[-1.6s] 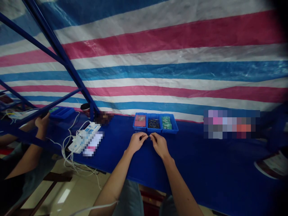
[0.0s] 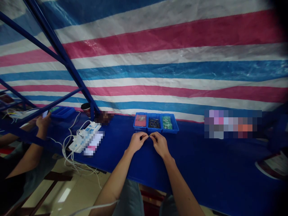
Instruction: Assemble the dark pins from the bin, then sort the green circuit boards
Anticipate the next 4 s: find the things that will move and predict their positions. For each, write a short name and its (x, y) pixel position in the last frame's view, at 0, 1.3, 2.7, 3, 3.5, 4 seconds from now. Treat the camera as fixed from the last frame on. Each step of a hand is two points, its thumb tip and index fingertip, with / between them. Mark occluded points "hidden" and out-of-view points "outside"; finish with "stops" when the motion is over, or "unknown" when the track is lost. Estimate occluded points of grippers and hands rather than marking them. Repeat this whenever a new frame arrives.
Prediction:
bunch of bagged green circuit boards: (167, 123) (167, 123) hidden (168, 124) (167, 120) (159, 135)
left hand: (148, 136)/(148, 138) (146, 134)/(147, 137) (148, 137)/(143, 140) (148, 138)/(143, 140) (148, 137)/(143, 140) (146, 133)/(145, 135)
right hand: (152, 136)/(150, 137) (161, 128)/(160, 134) unknown

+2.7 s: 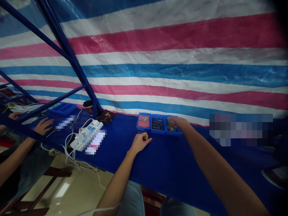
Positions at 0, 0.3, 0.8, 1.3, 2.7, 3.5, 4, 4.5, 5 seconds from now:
bunch of bagged green circuit boards: hidden (171, 126) (171, 122) (163, 138) (157, 147) (155, 146) stops
left hand: (151, 139)/(146, 141) (151, 139)/(146, 141) (151, 139)/(146, 141) (150, 135)/(149, 136) (156, 148)/(149, 146) (149, 136)/(150, 137) (150, 137)/(147, 142) (151, 137)/(148, 142) (152, 137)/(151, 143)

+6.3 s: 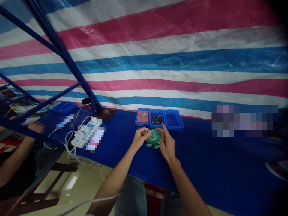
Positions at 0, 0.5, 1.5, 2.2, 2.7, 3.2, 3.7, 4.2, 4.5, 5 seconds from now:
left hand: (151, 132)/(150, 134) (154, 135)/(151, 132) (153, 134)/(150, 139) (153, 135)/(148, 143) (153, 135)/(149, 142) (152, 134)/(150, 142) (153, 134)/(150, 143) (154, 135)/(154, 143) stops
right hand: (162, 134)/(160, 124) (157, 134)/(159, 140) (154, 135)/(157, 142) (155, 135)/(156, 140) (154, 136)/(152, 139) (153, 137)/(151, 140) (155, 137)/(155, 141) (156, 136)/(157, 140) (157, 136)/(157, 137) (155, 137)/(156, 140)

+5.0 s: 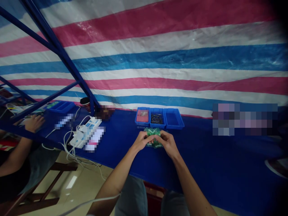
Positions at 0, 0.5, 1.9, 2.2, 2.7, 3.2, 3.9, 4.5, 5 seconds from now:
green circuit board in a small bag: (153, 132) (154, 133) (171, 114) (170, 116) stops
left hand: (155, 136)/(154, 141) (152, 133)/(149, 140) (144, 126)/(147, 132) (144, 125)/(147, 132) (143, 125)/(146, 132) (144, 127)/(147, 130) (153, 134)/(152, 139) (152, 133)/(152, 139) (153, 133)/(151, 142)
right hand: (155, 137)/(157, 139) (154, 137)/(154, 136) (171, 113)/(172, 112) (171, 116)/(171, 115) (166, 135)/(167, 135) (159, 138)/(157, 137) (154, 133)/(156, 138) stops

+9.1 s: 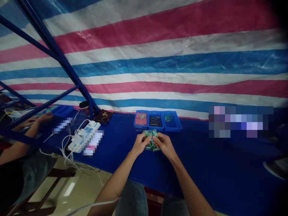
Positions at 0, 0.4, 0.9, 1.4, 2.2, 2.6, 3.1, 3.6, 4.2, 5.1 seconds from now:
green circuit board in a small bag: (151, 134) (152, 135) (152, 136) (153, 136) (152, 136) (152, 134) (152, 134) (151, 134) (152, 137) (171, 120)
left hand: (151, 136)/(150, 142) (151, 136)/(150, 144) (152, 137)/(149, 145) (153, 137)/(150, 145) (150, 134)/(149, 139) (151, 136)/(150, 139) (152, 137)/(148, 140) (152, 135)/(149, 130) (146, 133)/(152, 133) (145, 131)/(148, 129)
right hand: (153, 137)/(155, 143) (153, 138)/(155, 142) (154, 136)/(156, 145) (153, 137)/(155, 143) (153, 138)/(154, 141) (153, 137)/(154, 140) (154, 137)/(155, 137) (154, 138)/(151, 131) (155, 136)/(154, 134) (173, 120)/(173, 117)

